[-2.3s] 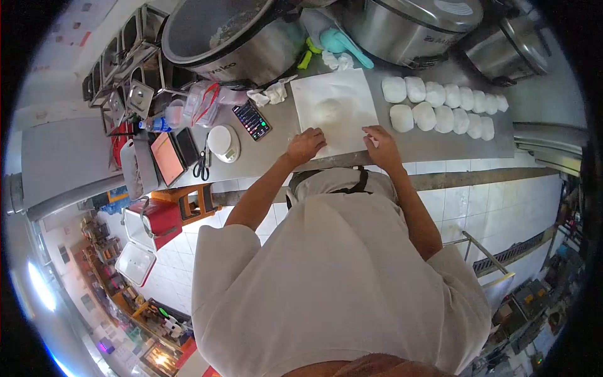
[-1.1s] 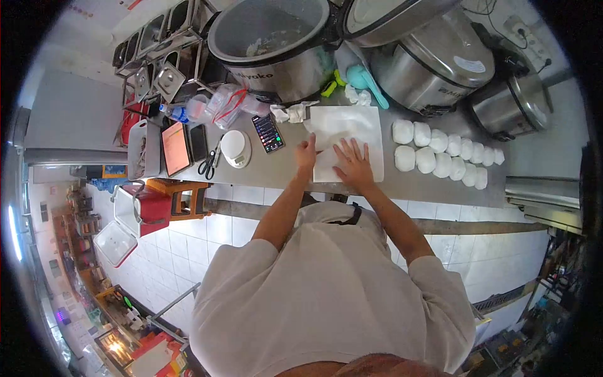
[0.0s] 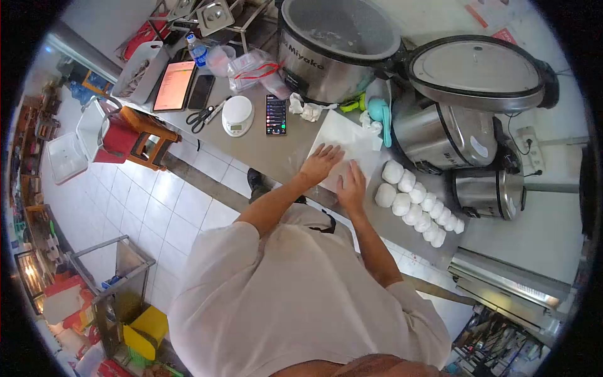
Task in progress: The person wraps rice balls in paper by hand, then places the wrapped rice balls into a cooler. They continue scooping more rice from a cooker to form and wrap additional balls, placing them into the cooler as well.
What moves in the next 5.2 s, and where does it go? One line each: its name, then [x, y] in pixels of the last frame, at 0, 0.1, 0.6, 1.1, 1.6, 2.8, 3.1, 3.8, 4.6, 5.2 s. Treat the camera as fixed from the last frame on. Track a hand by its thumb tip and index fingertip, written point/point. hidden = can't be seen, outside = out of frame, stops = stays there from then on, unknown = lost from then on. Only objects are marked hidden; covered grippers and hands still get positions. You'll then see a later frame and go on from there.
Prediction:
teal rice scoop: [380, 112] [380, 112] [380, 112] [380, 112] [380, 112] [380, 112] [380, 112] [380, 112] [392, 123] [354, 32]
white rice ball: [340, 154] [340, 156] [344, 154] [342, 157] [356, 170] [422, 186] [463, 234] [459, 216] hidden hidden
white wrapping paper sheet: [342, 159] [340, 161] [346, 161] [347, 157] [366, 170] [434, 188] [466, 234] [459, 216] hidden hidden
left hand: [331, 164]/[341, 151] [330, 167]/[341, 154] [322, 156]/[324, 149] [324, 159]/[324, 158] [333, 171]/[337, 167] [387, 168]/[388, 181] [388, 213]/[392, 193] [268, 125]/[265, 115] [268, 80]/[273, 74] [295, 59]/[277, 27]
right hand: [337, 180]/[344, 161] [342, 175]/[346, 154] [353, 165]/[354, 160] [346, 170]/[350, 164] [361, 166]/[353, 170] [392, 184]/[396, 185] [445, 238]/[446, 242] [372, 177]/[372, 178] [390, 130]/[402, 127] [357, 36]/[360, 38]

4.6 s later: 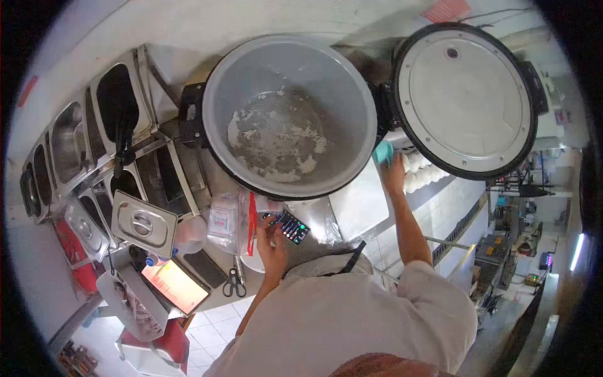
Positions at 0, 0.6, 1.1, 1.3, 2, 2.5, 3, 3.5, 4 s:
teal rice scoop: [383, 153] [292, 90] [264, 101] [291, 138] [273, 156] [306, 123] [309, 129] [279, 158] [248, 154]
left hand: [278, 231]/[272, 219] [297, 204]/[236, 185] [297, 202]/[237, 186] [296, 203]/[237, 184] [293, 205]/[239, 187] [296, 202]/[240, 185] [297, 203]/[239, 186] [297, 205]/[245, 190] [293, 203]/[240, 189]
right hand: [386, 161]/[393, 151] [306, 100]/[307, 96] [285, 100]/[275, 88] [309, 134]/[300, 123] [299, 151]/[295, 143] [323, 119]/[319, 113] [324, 122]/[321, 116] [305, 174]/[306, 171] [271, 157]/[271, 153]

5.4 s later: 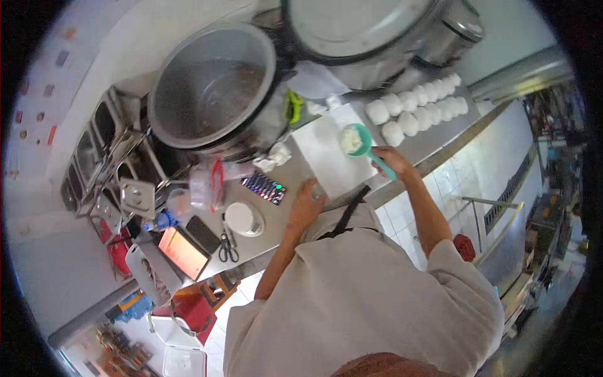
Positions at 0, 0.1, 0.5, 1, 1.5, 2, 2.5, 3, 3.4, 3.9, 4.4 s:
teal rice scoop: [357, 141] [357, 141] [371, 149] [342, 147] [343, 146] [356, 139] [417, 229] [429, 353] outside outside outside
white wrapping paper sheet: [334, 151] [334, 151] [334, 151] [334, 151] [334, 151] [347, 151] [360, 166] hidden hidden hidden hidden
left hand: [324, 195]/[314, 178] [335, 188]/[320, 167] [338, 188]/[320, 160] unknown
right hand: [374, 150]/[368, 154] [374, 152]/[367, 153] [386, 155]/[382, 164] [364, 156]/[352, 143] [363, 156]/[354, 140] [372, 148]/[364, 144] [420, 242]/[415, 243] [421, 359]/[421, 356] outside outside outside

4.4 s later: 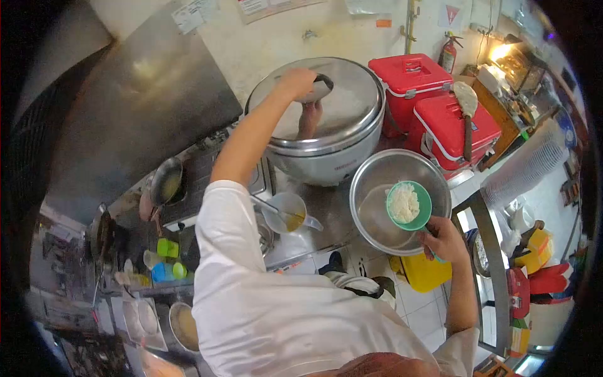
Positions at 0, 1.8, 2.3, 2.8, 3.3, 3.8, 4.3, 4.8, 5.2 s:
teal rice scoop: [409, 205] hidden hidden [303, 157] [299, 158] [346, 150] [450, 322] outside hidden
white rice ball: hidden hidden hidden hidden hidden [342, 146] [456, 326] outside hidden

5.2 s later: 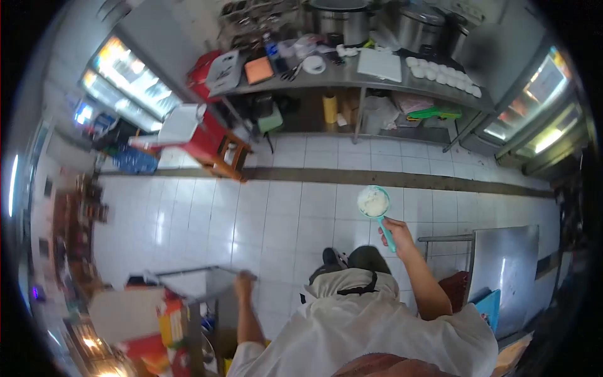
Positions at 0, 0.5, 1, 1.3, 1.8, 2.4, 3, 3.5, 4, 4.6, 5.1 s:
teal rice scoop: [374, 203] [390, 85] [374, 61] [374, 60] [378, 47] [379, 38] stops
white rice ball: [373, 202] [388, 78] [383, 65] [381, 58] [377, 49] stops
left hand: [248, 276]/[248, 275] [346, 106]/[345, 106] [358, 53]/[357, 51] [365, 66]/[363, 53] [368, 65]/[363, 54] [369, 65]/[371, 63] [370, 56]/[370, 56] [365, 53]/[362, 55] [365, 45]/[361, 53] [368, 47]/[370, 49] [374, 55]/[378, 51]
right hand: [385, 222]/[379, 224] [398, 86]/[395, 88] [384, 63]/[381, 51] [384, 61]/[379, 50] [389, 46]/[387, 37] [392, 52]/[391, 49] [389, 52]/[389, 47] [384, 54]/[385, 53] [374, 60]/[376, 50] [377, 62]/[378, 52] [379, 58]/[379, 49]

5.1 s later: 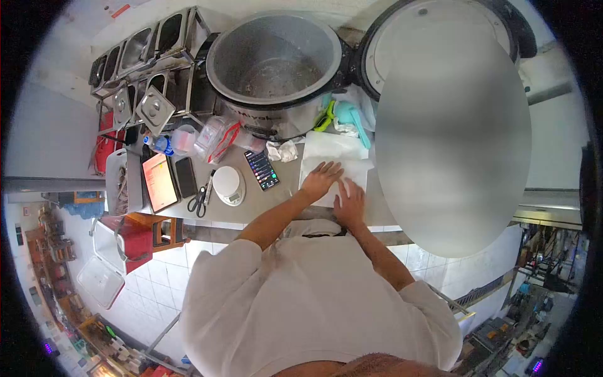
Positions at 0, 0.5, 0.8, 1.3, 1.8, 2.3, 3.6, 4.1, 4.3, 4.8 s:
white rice ball: [334, 172] [335, 174] [337, 169] [336, 176] [339, 191] [231, 244] [124, 236] [121, 233] [121, 233] [99, 234]
white wrapping paper sheet: [334, 179] [334, 180] [334, 177] [335, 176] [339, 190] [236, 239] [134, 235] [131, 232] [130, 232] [103, 233]
left hand: [330, 181]/[340, 171] [317, 187]/[322, 177] [318, 177]/[324, 170] [321, 179]/[324, 172] [329, 197]/[332, 187] [221, 248]/[215, 243] [127, 230]/[121, 223] [135, 236]/[133, 233] [136, 237]/[135, 235] [96, 234]/[101, 231]
right hand: [336, 199]/[340, 179] [352, 184]/[352, 175] [353, 173]/[355, 170] [347, 188]/[347, 183] [350, 182]/[344, 184] [228, 221]/[230, 226] [122, 237]/[129, 231] [118, 232]/[125, 227] [118, 232]/[124, 225] [101, 237]/[104, 227]

